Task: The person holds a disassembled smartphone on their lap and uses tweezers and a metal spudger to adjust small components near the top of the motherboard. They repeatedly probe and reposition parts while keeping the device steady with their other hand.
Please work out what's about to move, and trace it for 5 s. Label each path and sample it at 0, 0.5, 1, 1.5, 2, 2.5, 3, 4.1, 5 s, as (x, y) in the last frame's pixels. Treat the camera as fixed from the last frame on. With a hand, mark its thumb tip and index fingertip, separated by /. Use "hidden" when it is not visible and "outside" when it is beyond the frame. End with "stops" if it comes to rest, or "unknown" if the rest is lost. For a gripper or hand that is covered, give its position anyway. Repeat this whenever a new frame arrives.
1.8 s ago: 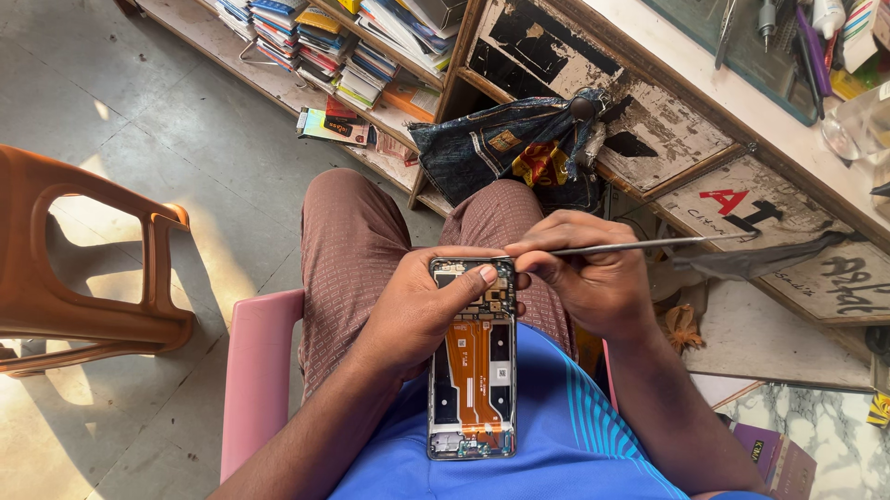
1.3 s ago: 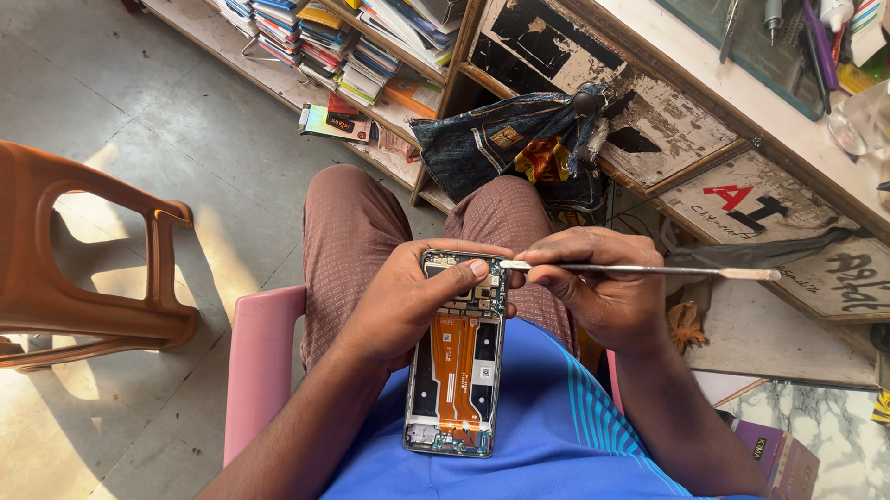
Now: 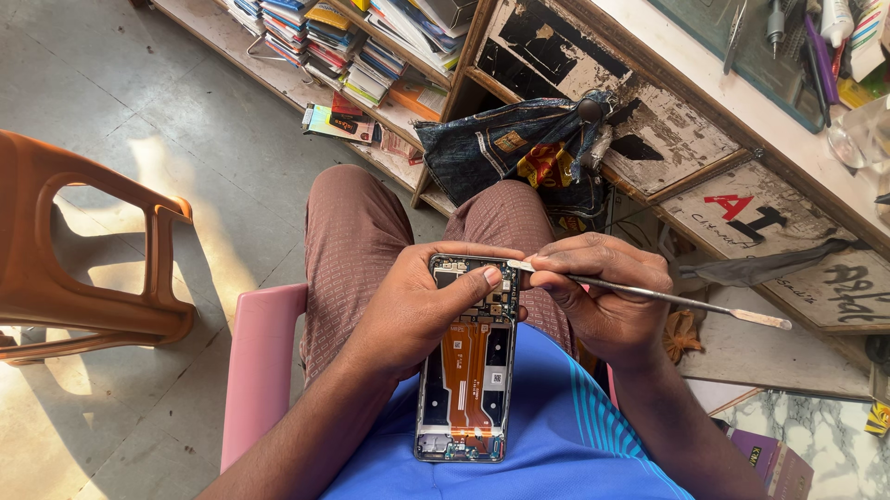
metal spudger: (649, 293) (625, 290) (620, 278) (637, 298) (637, 288) (635, 297) (617, 298) (613, 285) (616, 295)
left hand: (498, 273)/(525, 262) (496, 270)/(517, 261) (498, 271)/(519, 263) (497, 270)/(521, 258) (497, 274)/(521, 261) (498, 272)/(522, 260) (500, 275)/(520, 262) (502, 277)/(527, 240) (498, 274)/(520, 237)
right hand: (534, 283)/(544, 263) (520, 280)/(527, 260) (524, 274)/(528, 256) (527, 279)/(538, 262) (533, 277)/(538, 261) (529, 281)/(540, 264) (506, 286)/(515, 261) (532, 253)/(539, 242) (540, 268)/(551, 251)

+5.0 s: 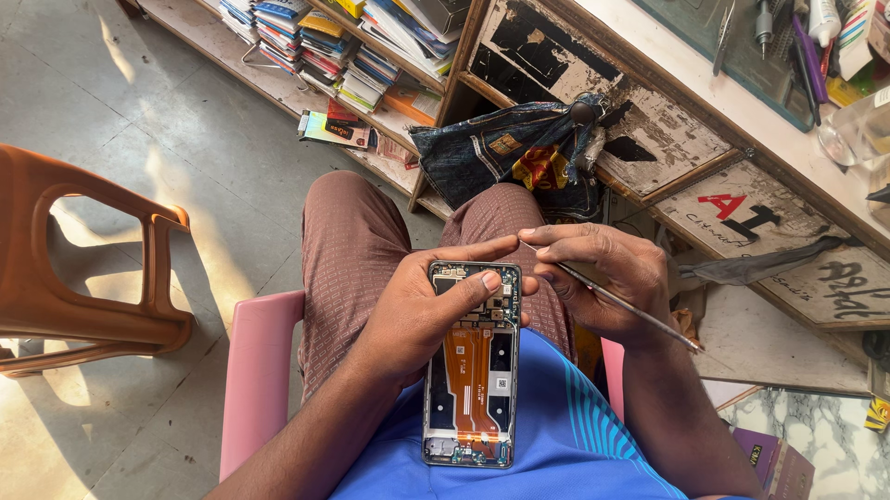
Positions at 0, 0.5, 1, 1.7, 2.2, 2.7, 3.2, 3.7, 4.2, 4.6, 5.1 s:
metal spudger: (612, 296) (629, 311) (645, 247) (631, 260) (627, 307) (621, 307) (591, 304) (630, 306) (610, 311) (639, 312) (618, 310)
left hand: (494, 278)/(516, 240) (489, 274)/(512, 236) (478, 273)/(507, 235) (487, 277)/(517, 246) (492, 279)/(519, 263) (497, 286)/(524, 272) (499, 289)/(525, 277) (498, 286)/(527, 271) (501, 290)/(526, 282) stops
right hand: (536, 271)/(547, 253) (545, 272)/(550, 255) (588, 226)/(584, 217) (568, 247)/(555, 229) (545, 289)/(553, 273) (540, 294)/(543, 279) (525, 302)/(530, 285) (542, 292)/(553, 282) (526, 299)/(537, 287) (549, 298)/(561, 288) (536, 302)/(548, 293)

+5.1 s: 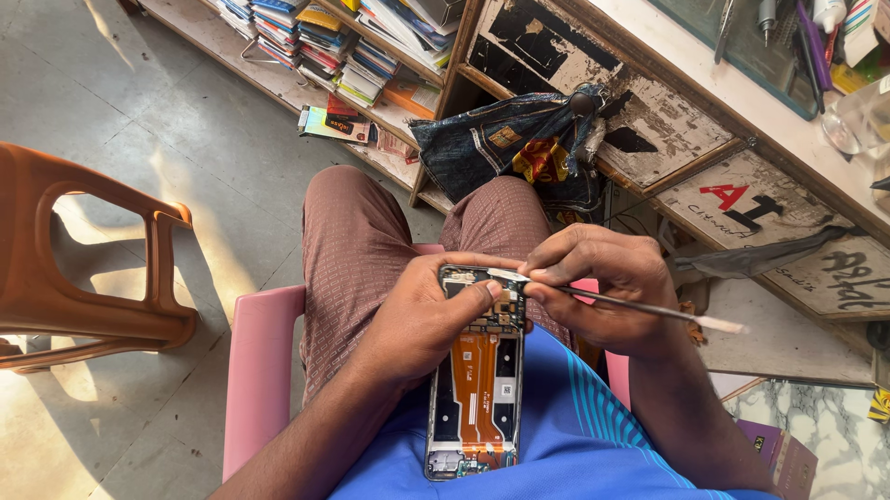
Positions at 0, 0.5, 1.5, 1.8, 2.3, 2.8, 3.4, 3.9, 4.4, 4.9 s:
disassembled smartphone: (477, 369) (479, 372) (480, 374) (480, 375) (485, 381) stops
metal spudger: (617, 301) (624, 302) (612, 312) (598, 310) (612, 314) (600, 310) (617, 314) (599, 306) (619, 310) (604, 313)
left hand: (498, 284)/(527, 273) (502, 288)/(530, 276) (503, 287)/(527, 275) (500, 288)/(518, 277) (509, 297)/(527, 288) (513, 301)/(529, 293) (518, 306)/(533, 298) (509, 300)/(525, 297) (513, 303)/(530, 291) (512, 300)/(529, 299)
right hand: (535, 294)/(547, 285) (535, 294)/(549, 287) (524, 299)/(544, 290) (511, 298)/(532, 291) (521, 299)/(545, 295) (514, 301)/(534, 296) (526, 302)/(546, 299) (510, 302)/(528, 296) (523, 294)/(552, 298) (510, 299)/(532, 296)

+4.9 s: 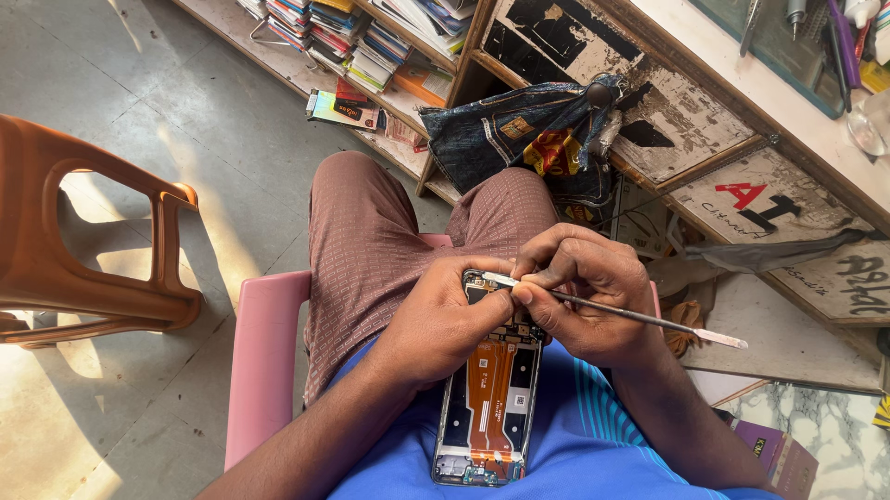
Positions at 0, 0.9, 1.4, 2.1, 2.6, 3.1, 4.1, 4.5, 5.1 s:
disassembled smartphone: (491, 376) (492, 375) (500, 381) (501, 380) (417, 354) (424, 370) (430, 376) stops
metal spudger: (615, 310) (648, 278) (598, 288) (658, 250) (612, 252) (609, 296) (595, 301) stops
left hand: (521, 294)/(538, 293) (525, 297)/(554, 278) (530, 305)/(539, 308) (519, 313)/(538, 300) (461, 303)/(474, 295) (478, 327)/(499, 309) (484, 326)/(493, 321) (487, 329)/(487, 328) (484, 331)/(485, 327)
right hand: (519, 293)/(541, 291) (570, 256)/(571, 243) (490, 287)/(489, 259) (595, 205)/(581, 198) (537, 250)/(519, 229) (530, 294)/(520, 280) (515, 296)/(517, 288) (518, 297)/(521, 293) (520, 296)/(528, 294)

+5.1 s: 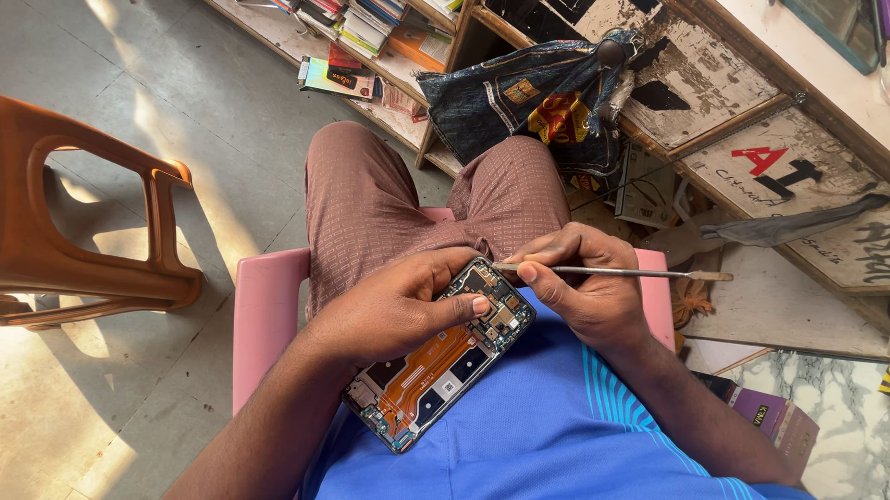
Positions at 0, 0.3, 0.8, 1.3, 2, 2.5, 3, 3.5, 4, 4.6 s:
disassembled smartphone: (437, 354) (438, 357) (438, 357) (439, 357) (441, 359) (449, 368) stops
metal spudger: (612, 271) (610, 271) (608, 267) (605, 271) (616, 287) (605, 289) (635, 297) (620, 304) (622, 319) (614, 314)
left hand: (491, 307)/(491, 303) (491, 310)/(488, 302) (492, 310)/(490, 305) (494, 311)/(499, 302) (500, 312)/(506, 301) (505, 329)/(508, 302) (501, 328)/(507, 302) (503, 327)/(508, 295) (498, 326)/(499, 295) (501, 325)/(504, 289)
right hand: (528, 271)/(536, 268) (523, 274)/(531, 272) (528, 270)/(539, 270) (524, 273)/(536, 274) (525, 275)/(540, 277) (515, 276)/(528, 277) (535, 284)/(551, 281) (524, 287)/(541, 289) (520, 290)/(541, 295) (518, 292)/(539, 293)

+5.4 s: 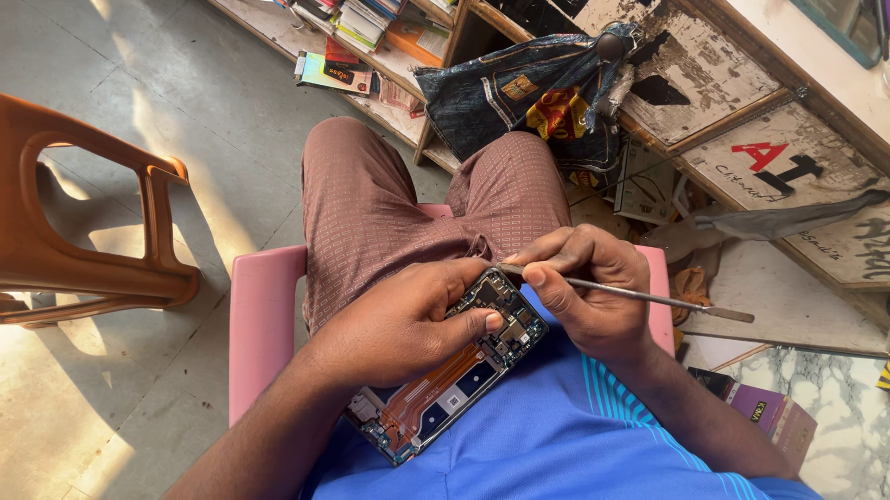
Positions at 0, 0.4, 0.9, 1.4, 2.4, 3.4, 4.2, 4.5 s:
disassembled smartphone: (445, 365) (446, 368) (448, 375) (461, 396) (462, 403) stops
metal spudger: (624, 292) (627, 300) (641, 274) (684, 288) (678, 290) (683, 291) (627, 298) (676, 282)
left hand: (502, 322)/(508, 294) (500, 330)/(501, 294) (506, 344)/(514, 311) (524, 371)/(522, 333) (525, 386)/(512, 352) (525, 386)/(524, 348) (522, 398)/(510, 362) (526, 394)/(517, 368)
right hand: (531, 272)/(549, 280) (529, 279)/(548, 291) (544, 275)/(566, 280) (562, 310)/(600, 317) (565, 322)/(602, 323) (565, 315)/(596, 320) (549, 341)/(574, 334) (568, 326)/(597, 324)

